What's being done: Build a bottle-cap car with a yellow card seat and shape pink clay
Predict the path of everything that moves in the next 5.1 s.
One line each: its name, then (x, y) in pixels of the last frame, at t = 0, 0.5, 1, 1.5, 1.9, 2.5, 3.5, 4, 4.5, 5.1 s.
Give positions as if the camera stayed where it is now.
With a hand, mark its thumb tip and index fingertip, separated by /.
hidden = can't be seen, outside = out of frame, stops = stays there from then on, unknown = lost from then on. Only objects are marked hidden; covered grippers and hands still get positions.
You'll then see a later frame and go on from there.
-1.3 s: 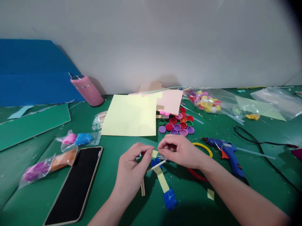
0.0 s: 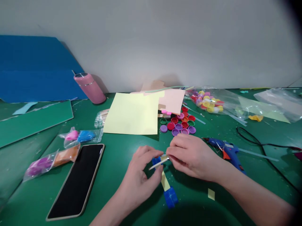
small yellow paper piece: (164, 157) (163, 159) (163, 161) (163, 161) (164, 161) (165, 162) stops
left hand: (160, 165)/(165, 156) (159, 164)/(167, 161) (160, 164)/(166, 163) (160, 164)/(167, 164) (159, 164)/(168, 162) (161, 163)/(166, 166) (163, 164)/(166, 167) (163, 164)/(165, 168) (163, 163)/(166, 168) (160, 167)/(165, 165)
right hand: (171, 158)/(169, 159) (171, 158)/(170, 160) (171, 160)/(171, 163) (172, 165)/(163, 159) (169, 163)/(166, 159) (170, 167)/(164, 165) (172, 168)/(165, 163) (172, 159)/(169, 165) (170, 170)/(166, 157) (170, 165)/(166, 164)

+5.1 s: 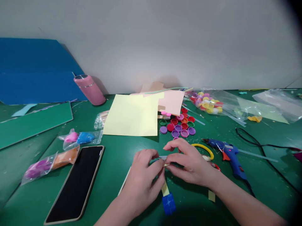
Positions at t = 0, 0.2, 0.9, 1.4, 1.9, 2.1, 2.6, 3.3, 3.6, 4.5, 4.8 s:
left hand: (160, 168)/(165, 167) (160, 168)/(165, 165) (162, 168)/(165, 162) (162, 168)/(164, 162) (161, 167)/(165, 162) (162, 168)/(165, 162) (163, 167)/(167, 163) (166, 163)/(170, 168) (168, 162)/(169, 166) stops
right hand: (169, 166)/(166, 166) (170, 166)/(166, 165) (167, 160)/(166, 150) (171, 168)/(166, 169) (168, 166)/(166, 168) (167, 167)/(166, 166) (167, 164)/(168, 165) (169, 162)/(167, 163) (169, 162)/(167, 163) (169, 161)/(170, 164) (175, 156)/(172, 156)

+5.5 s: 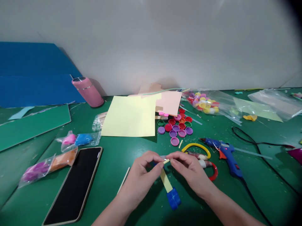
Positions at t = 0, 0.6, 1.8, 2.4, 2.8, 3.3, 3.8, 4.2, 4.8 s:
right hand: (171, 160)/(166, 159) (168, 161)/(166, 163) (173, 168)/(164, 161) (175, 170)/(166, 164) (176, 168)/(166, 163) (169, 155)/(175, 163) (167, 158)/(170, 166) (168, 160)/(171, 165) (171, 154)/(169, 161)

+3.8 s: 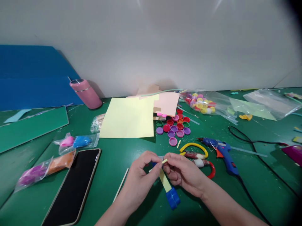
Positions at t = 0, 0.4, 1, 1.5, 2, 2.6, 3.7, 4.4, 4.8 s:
small yellow paper piece: (165, 161) (164, 161) (164, 161) (164, 162) (160, 165) (161, 165) (164, 163) stops
left hand: (162, 162)/(164, 166) (162, 163)/(164, 167) (162, 163)/(164, 168) (161, 165)/(164, 160) (159, 169)/(161, 168) (158, 169)/(162, 169) (162, 164)/(165, 167) stops
right hand: (165, 158)/(168, 165) (166, 160)/(169, 165) (168, 154)/(167, 161) (167, 155)/(164, 156) (162, 159)/(162, 164) (163, 159)/(158, 163) (165, 157)/(164, 164) (166, 156)/(162, 161) (165, 157)/(164, 163)

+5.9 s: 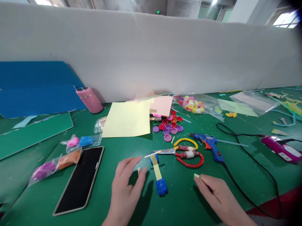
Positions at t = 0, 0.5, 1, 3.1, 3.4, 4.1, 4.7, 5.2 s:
bottle-cap car with blue wheels and yellow strip: (158, 172) (161, 173) (162, 168) (157, 174) (159, 176) (164, 172) stops
small yellow paper piece: (196, 177) (197, 177) (197, 176) hidden hidden hidden (161, 180) (167, 185)
blue hot glue gun: (210, 143) (210, 143) (210, 143) (210, 143) (210, 143) (210, 143) (210, 142) (234, 134)
left hand: (144, 170)/(143, 160) (160, 152)/(162, 153) (159, 147)/(159, 148) unknown
right hand: (194, 180)/(208, 196) (189, 169)/(192, 178) (198, 177)/(197, 177) (165, 162)/(156, 155) (155, 153)/(155, 159) (206, 123)/(205, 133) (213, 153)/(216, 145) (226, 144)/(228, 147)

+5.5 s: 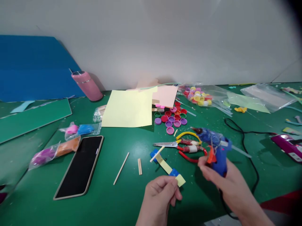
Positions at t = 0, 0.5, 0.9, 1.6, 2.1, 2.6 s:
small yellow paper piece: (180, 181) (178, 174) (178, 173) (174, 171) (152, 162) (153, 156)
blue hot glue gun: (218, 146) (198, 150) (196, 147) (202, 148) (201, 156) (201, 163)
left hand: (179, 179)/(180, 188) (175, 174)/(178, 179) (178, 175)/(176, 180) (172, 172)/(171, 179) (150, 165)/(150, 171) (151, 156)/(150, 164)
right hand: (203, 164)/(205, 161) (182, 171)/(187, 171) (181, 171)/(187, 168) (198, 164)/(191, 158) unknown

